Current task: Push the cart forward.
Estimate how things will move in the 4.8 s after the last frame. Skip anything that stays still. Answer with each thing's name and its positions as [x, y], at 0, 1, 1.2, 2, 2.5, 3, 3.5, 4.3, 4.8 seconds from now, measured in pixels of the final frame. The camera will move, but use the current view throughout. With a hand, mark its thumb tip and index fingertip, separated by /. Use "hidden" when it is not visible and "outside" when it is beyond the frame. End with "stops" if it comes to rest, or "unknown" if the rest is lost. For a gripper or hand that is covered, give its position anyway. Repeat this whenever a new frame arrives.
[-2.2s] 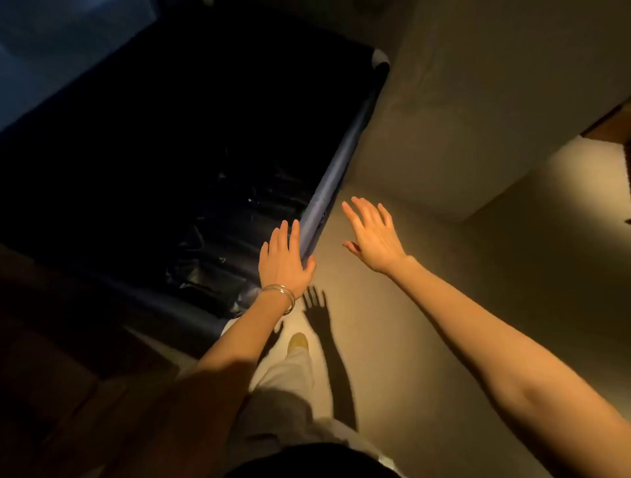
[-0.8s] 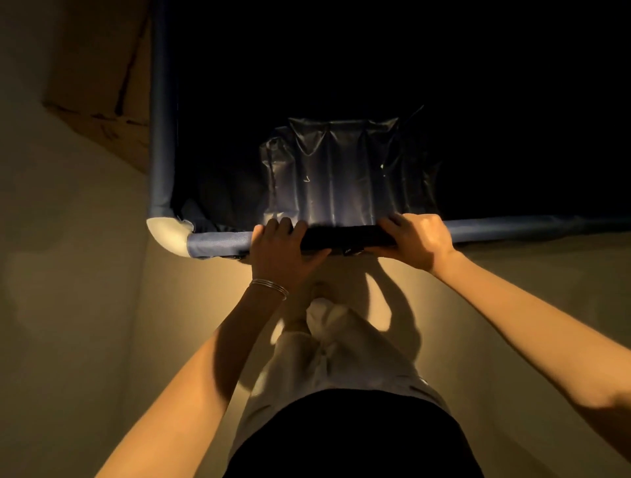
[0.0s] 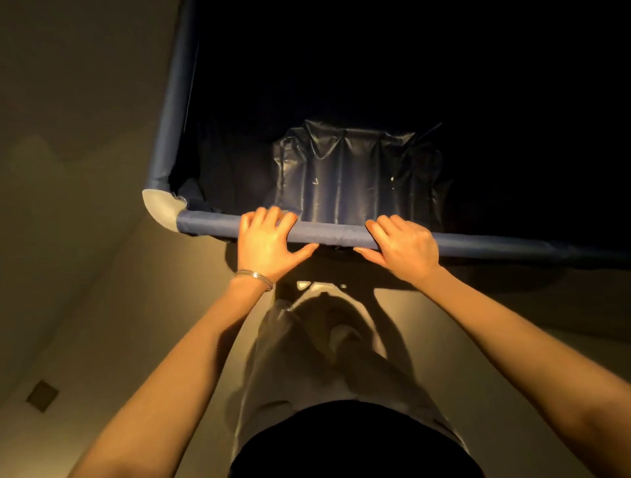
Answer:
navy fabric laundry cart: [389, 118] [304, 295] [281, 335] [279, 374] [344, 355] [355, 318] [413, 216] [408, 169] [378, 154]
left hand: [313, 239]/[290, 222] [298, 430]/[263, 421] [286, 473]/[251, 464] [382, 460]/[344, 453] [487, 355]/[448, 359] [489, 304]/[460, 316] [499, 222]/[483, 244] [450, 150]/[436, 179] [428, 155]/[422, 183]
right hand: [357, 245]/[373, 225] [338, 406]/[339, 368] [325, 442]/[326, 404] [383, 437]/[355, 410] [490, 332]/[458, 320] [451, 243]/[422, 239] [467, 177]/[437, 190] [423, 125]/[388, 134] [390, 135]/[368, 142]

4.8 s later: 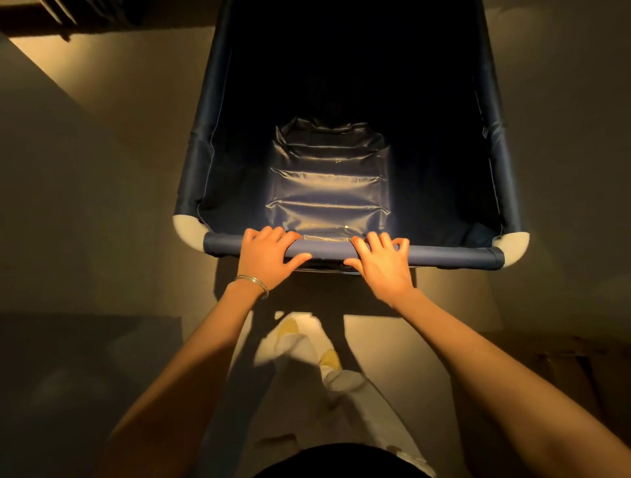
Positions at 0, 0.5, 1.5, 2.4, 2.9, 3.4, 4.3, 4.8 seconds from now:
navy fabric laundry cart: [347, 128] [341, 41] outside outside outside outside outside outside
left hand: [309, 252]/[296, 240] [316, 164]/[303, 155] [317, 36]/[300, 34] [366, 31]/[344, 37] [426, 56]/[403, 63] [413, 52]/[391, 58] outside/[291, 6] outside
right hand: [349, 262]/[361, 245] [353, 166]/[358, 150] [343, 26]/[338, 18] [381, 11]/[379, 18] [452, 26]/[425, 34] [429, 31]/[414, 24] outside outside

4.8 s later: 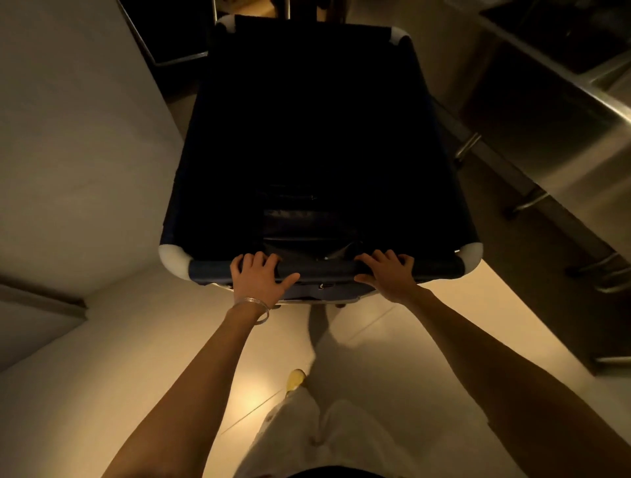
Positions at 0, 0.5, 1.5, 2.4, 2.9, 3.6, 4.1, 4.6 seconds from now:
navy fabric laundry cart: [317, 153] [303, 107] [336, 147] [381, 253] [370, 230] [337, 142] [312, 94] [282, 57]
left hand: [297, 272]/[274, 263] [307, 207]/[282, 209] [341, 253]/[311, 251] [410, 400]/[375, 395] [393, 363]/[357, 353] [344, 246]/[316, 258] [315, 182]/[288, 189] [291, 142]/[270, 149]
right hand: [356, 273]/[359, 256] [354, 203]/[355, 192] [387, 239]/[383, 223] [464, 368]/[457, 349] [443, 337]/[439, 320] [389, 235]/[389, 229] [354, 180]/[357, 173] [330, 131]/[331, 134]

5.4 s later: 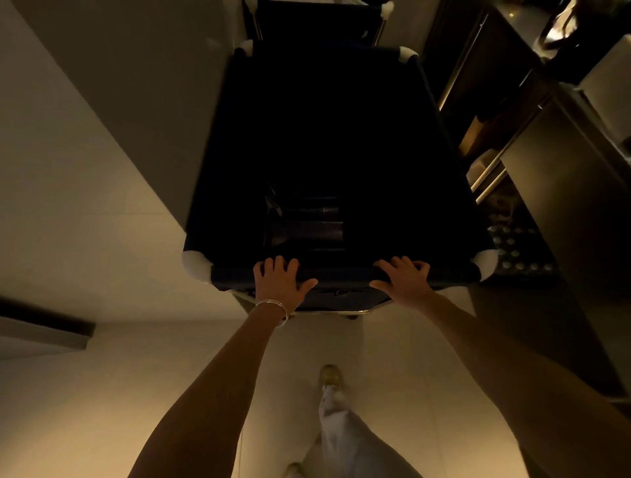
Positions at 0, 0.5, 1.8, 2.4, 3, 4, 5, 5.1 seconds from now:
navy fabric laundry cart: [330, 172] [337, 135] [336, 196] [335, 182] [336, 113] [329, 88] [346, 85] [349, 89]
left hand: [312, 279]/[291, 261] [318, 223]/[292, 228] [316, 307]/[290, 293] [317, 285]/[291, 275] [318, 188]/[292, 197] [311, 168]/[289, 163] [367, 180]/[351, 168] [377, 186]/[362, 173]
right hand: [371, 278]/[375, 261] [365, 230]/[369, 216] [371, 306]/[379, 288] [371, 284]/[376, 268] [359, 200]/[363, 188] [351, 170]/[358, 168] [414, 167]/[411, 160] [419, 171]/[415, 161]

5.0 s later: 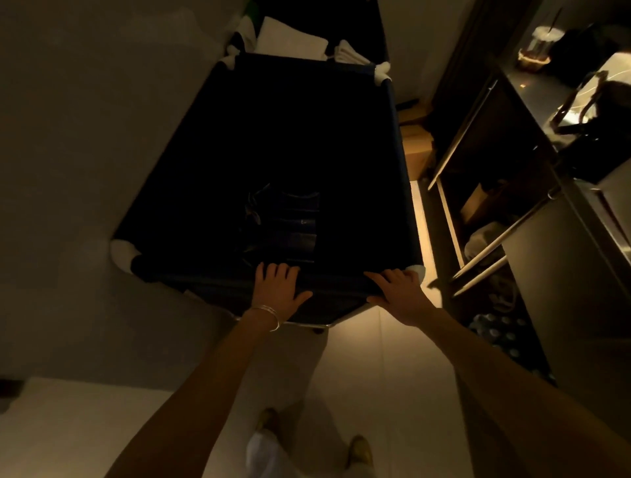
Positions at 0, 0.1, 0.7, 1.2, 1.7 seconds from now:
left hand: [307, 299]/[291, 277] [322, 306]/[307, 284] stops

